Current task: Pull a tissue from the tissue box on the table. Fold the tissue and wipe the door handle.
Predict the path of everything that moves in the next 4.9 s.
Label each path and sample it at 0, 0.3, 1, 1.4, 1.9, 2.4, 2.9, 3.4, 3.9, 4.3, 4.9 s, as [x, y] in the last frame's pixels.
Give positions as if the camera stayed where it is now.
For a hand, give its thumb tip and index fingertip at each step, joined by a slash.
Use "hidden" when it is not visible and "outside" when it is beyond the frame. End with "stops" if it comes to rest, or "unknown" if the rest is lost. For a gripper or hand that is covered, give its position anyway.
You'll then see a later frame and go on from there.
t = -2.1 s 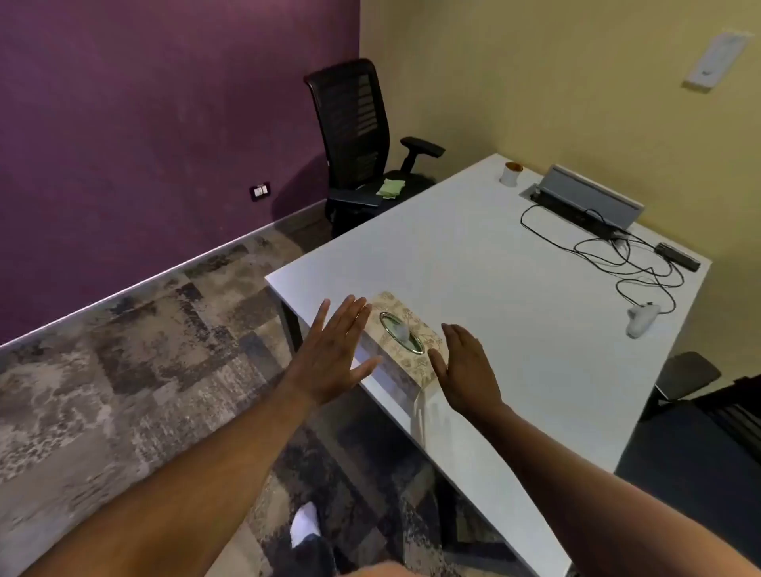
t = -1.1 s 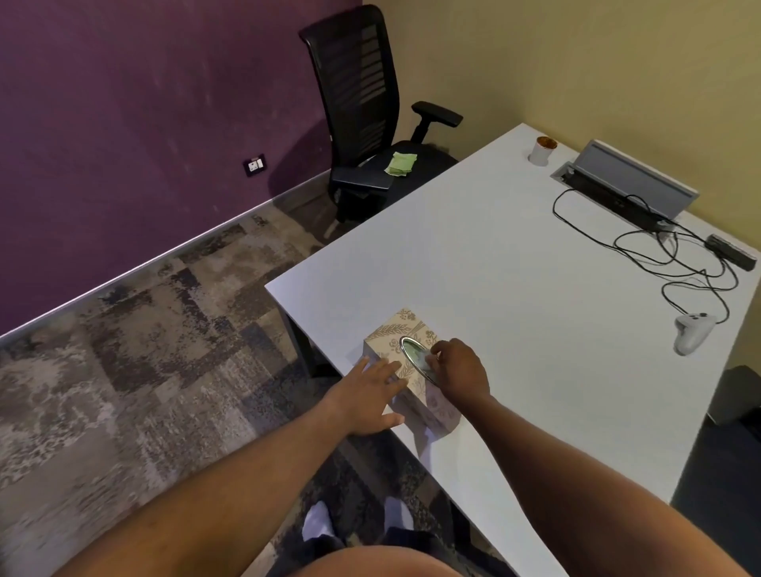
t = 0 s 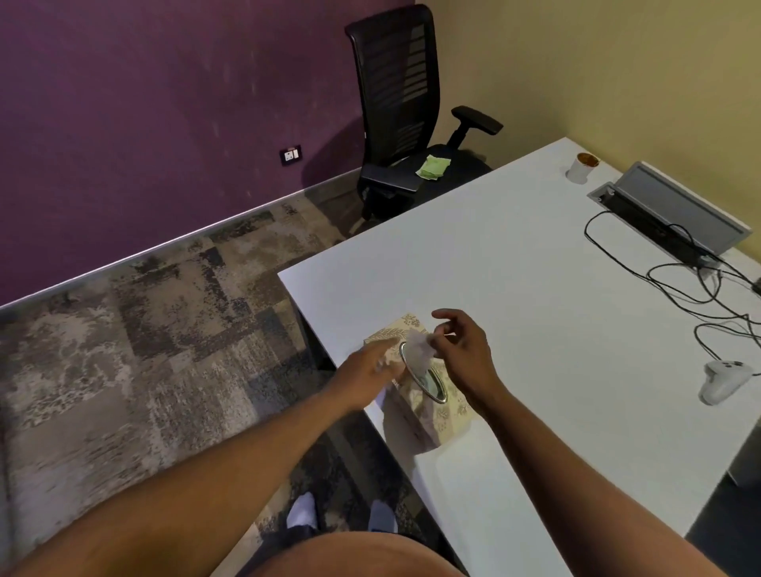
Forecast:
white paper tissue: [417, 353] [389, 357] [296, 362] [196, 355] outside outside outside outside outside outside outside
left hand: [402, 361]/[401, 337] [389, 335]/[391, 330] [268, 333]/[273, 352] [127, 328]/[142, 351] outside outside outside outside outside outside outside
right hand: [434, 338]/[430, 318] [419, 331]/[410, 311] [298, 344]/[290, 330] [223, 326]/[211, 333] outside outside outside outside outside outside outside

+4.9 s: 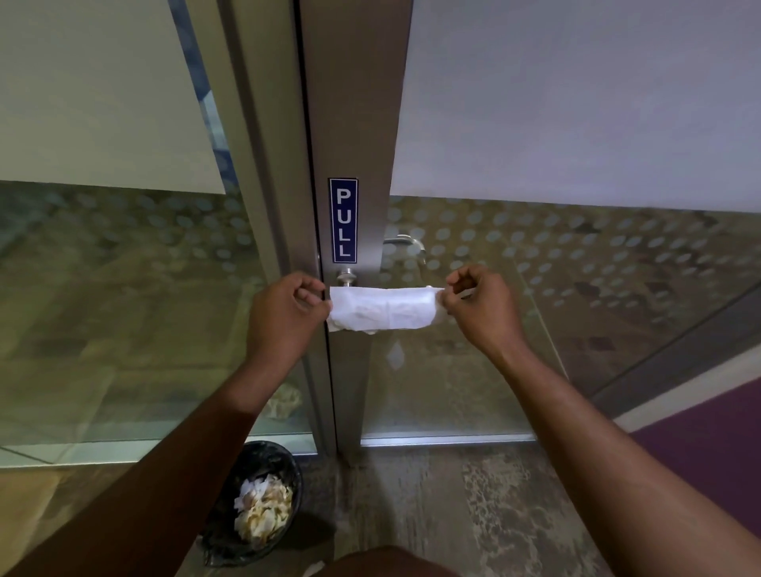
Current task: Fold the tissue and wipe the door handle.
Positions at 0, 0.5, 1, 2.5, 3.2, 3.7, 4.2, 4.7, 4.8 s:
white paper tissue: [383, 308] [386, 304] [391, 304] [383, 311] [385, 315] [396, 313] [409, 307] [415, 311] [415, 310]
left hand: [323, 306]/[325, 295] [324, 208]/[331, 154] [331, 227]/[341, 142] stops
right hand: [446, 292]/[446, 285] [360, 314]/[351, 302] [378, 322]/[362, 304] [386, 315]/[379, 306] [398, 311]/[387, 308] [413, 317]/[401, 311] [422, 300]/[413, 303] [427, 300]/[422, 300] [428, 298]/[423, 296]

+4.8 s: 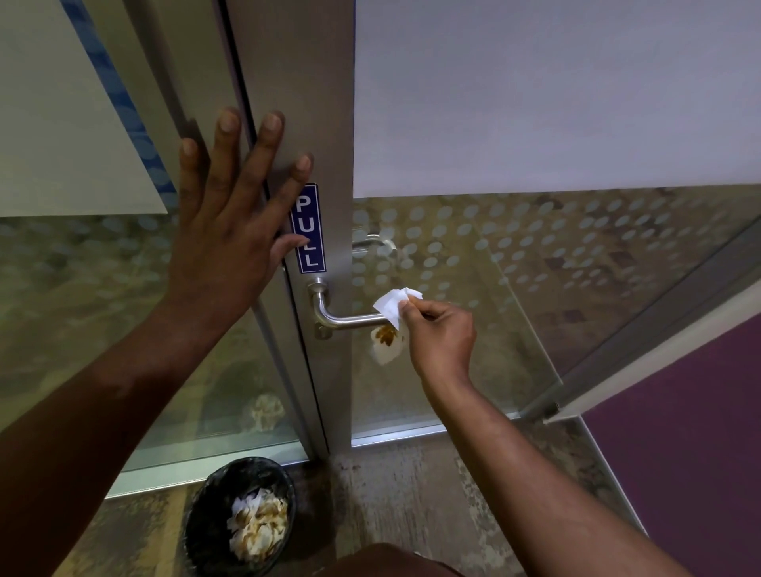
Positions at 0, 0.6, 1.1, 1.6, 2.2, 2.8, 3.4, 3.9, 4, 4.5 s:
white paper tissue: [392, 315] [394, 315] [437, 316] [440, 368] [443, 366] [412, 361] [418, 371] [399, 303] [388, 313] [402, 302]
left hand: [293, 230]/[293, 142] [293, 231]/[294, 144] [310, 254]/[301, 200] [386, 363]/[411, 365] [405, 374]/[424, 369] [394, 340]/[429, 345] [389, 364]/[393, 338] [206, 102]/[159, 12] [214, 95]/outside [213, 104]/[156, 20]
right hand: [405, 301]/[400, 299] [404, 301]/[401, 300] [452, 309]/[452, 299] [459, 355]/[433, 345] [468, 355]/[442, 348] [419, 386]/[408, 369] [428, 364]/[420, 349] [411, 312]/[406, 298] [395, 329]/[390, 311] [412, 310]/[406, 294]

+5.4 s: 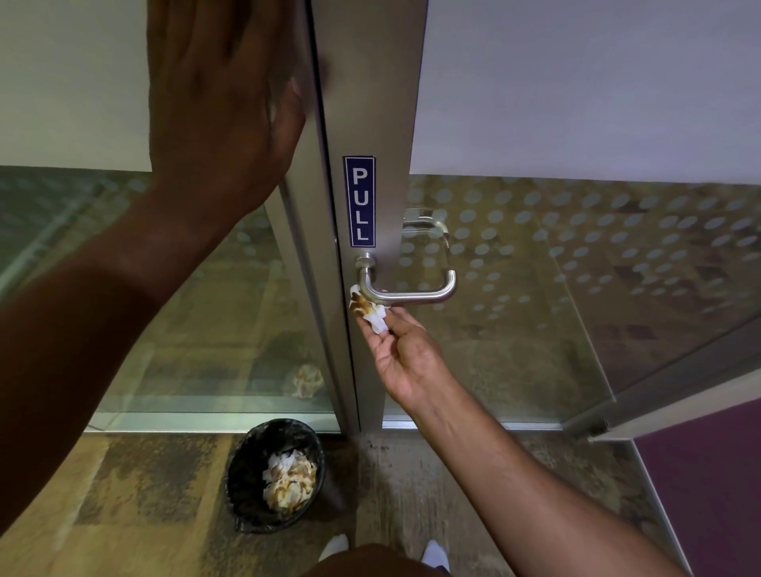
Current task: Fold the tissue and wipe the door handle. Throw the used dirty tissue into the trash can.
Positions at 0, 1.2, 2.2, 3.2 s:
white paper tissue: [369, 309] [478, 303] [390, 390] [149, 517]
left hand: [279, 65]/outside [343, 202]/[344, 156] [380, 384]/[389, 384] [140, 553]/[100, 534]
right hand: [375, 314]/[371, 300] [489, 314]/[479, 293] [404, 407]/[400, 386] [153, 533]/[133, 516]

